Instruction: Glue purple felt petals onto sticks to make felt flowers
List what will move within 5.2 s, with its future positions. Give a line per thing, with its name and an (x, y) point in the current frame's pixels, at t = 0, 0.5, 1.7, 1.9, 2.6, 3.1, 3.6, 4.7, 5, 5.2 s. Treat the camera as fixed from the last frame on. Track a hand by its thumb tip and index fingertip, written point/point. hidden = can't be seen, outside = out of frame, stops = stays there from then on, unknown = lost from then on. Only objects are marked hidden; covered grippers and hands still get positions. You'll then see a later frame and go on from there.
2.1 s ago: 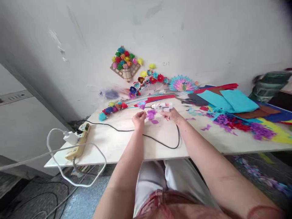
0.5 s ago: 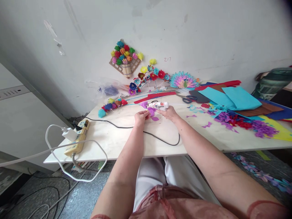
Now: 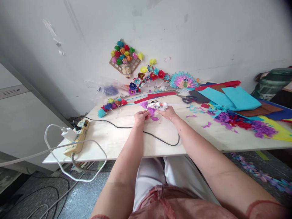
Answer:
white hot glue gun: (159, 105) (159, 105) (159, 105) (159, 105) (165, 109) (167, 110) (170, 110) hidden hidden hidden
purple felt petal: (155, 119) (155, 119) (155, 119) (155, 119) (155, 119) (155, 119) hidden (152, 109) stops

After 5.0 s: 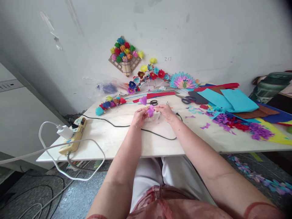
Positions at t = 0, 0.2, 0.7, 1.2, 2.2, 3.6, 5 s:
purple felt flower on a stick: (144, 101) (146, 101) (146, 101) (146, 102) (151, 104) stops
left hand: (148, 109)/(148, 108) (150, 109)/(149, 109) (150, 109)/(149, 109) (150, 110)/(149, 109) (153, 113)/(152, 113) stops
right hand: (154, 108)/(154, 109) (154, 108)/(153, 110) (152, 108)/(153, 111) (152, 107)/(154, 109) (154, 104)/(156, 104) (153, 104)/(159, 103) (154, 107)/(151, 108)

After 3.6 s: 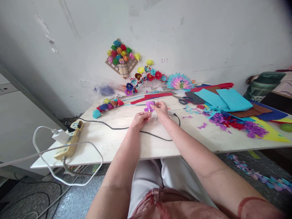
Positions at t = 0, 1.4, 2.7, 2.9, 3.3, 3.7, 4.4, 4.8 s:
right hand: (151, 105)/(156, 104) (152, 108)/(149, 109) (153, 110)/(151, 109) (153, 110)/(151, 109) (152, 110)/(150, 111) (153, 108)/(151, 110) (154, 109)/(152, 109) (156, 108)/(153, 107)

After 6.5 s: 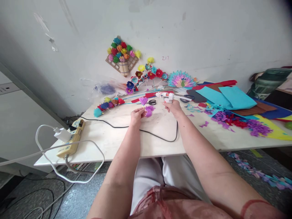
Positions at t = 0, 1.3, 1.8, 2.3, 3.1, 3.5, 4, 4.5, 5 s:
purple felt flower on a stick: (143, 101) (145, 101) (145, 101) (144, 101) (146, 101) (147, 100) (149, 103) (147, 102) (146, 102)

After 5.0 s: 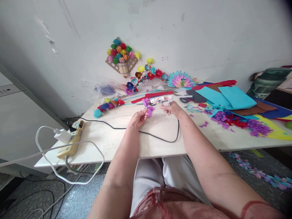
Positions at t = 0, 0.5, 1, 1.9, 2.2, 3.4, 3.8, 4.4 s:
right hand: (160, 107)/(165, 110) (158, 108)/(164, 110) (158, 109)/(163, 110) (159, 105)/(163, 107) (157, 108)/(161, 110) (157, 107)/(159, 108) (157, 107)/(160, 109) (159, 105)/(162, 108)

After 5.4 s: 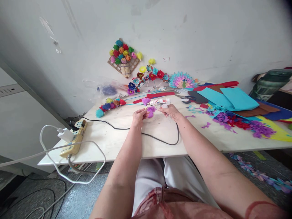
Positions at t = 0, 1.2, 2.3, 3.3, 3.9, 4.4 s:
white hot glue gun: (160, 102) (167, 97) (167, 97) (169, 97) (163, 100) (164, 101)
purple felt flower on a stick: (146, 102) (146, 102) (153, 104) (144, 102) (143, 102) (142, 103)
right hand: (158, 109)/(161, 111) (161, 104)/(165, 107) (160, 105)/(161, 103) (162, 105)/(162, 104) (159, 107)/(160, 108) (159, 107)/(161, 108)

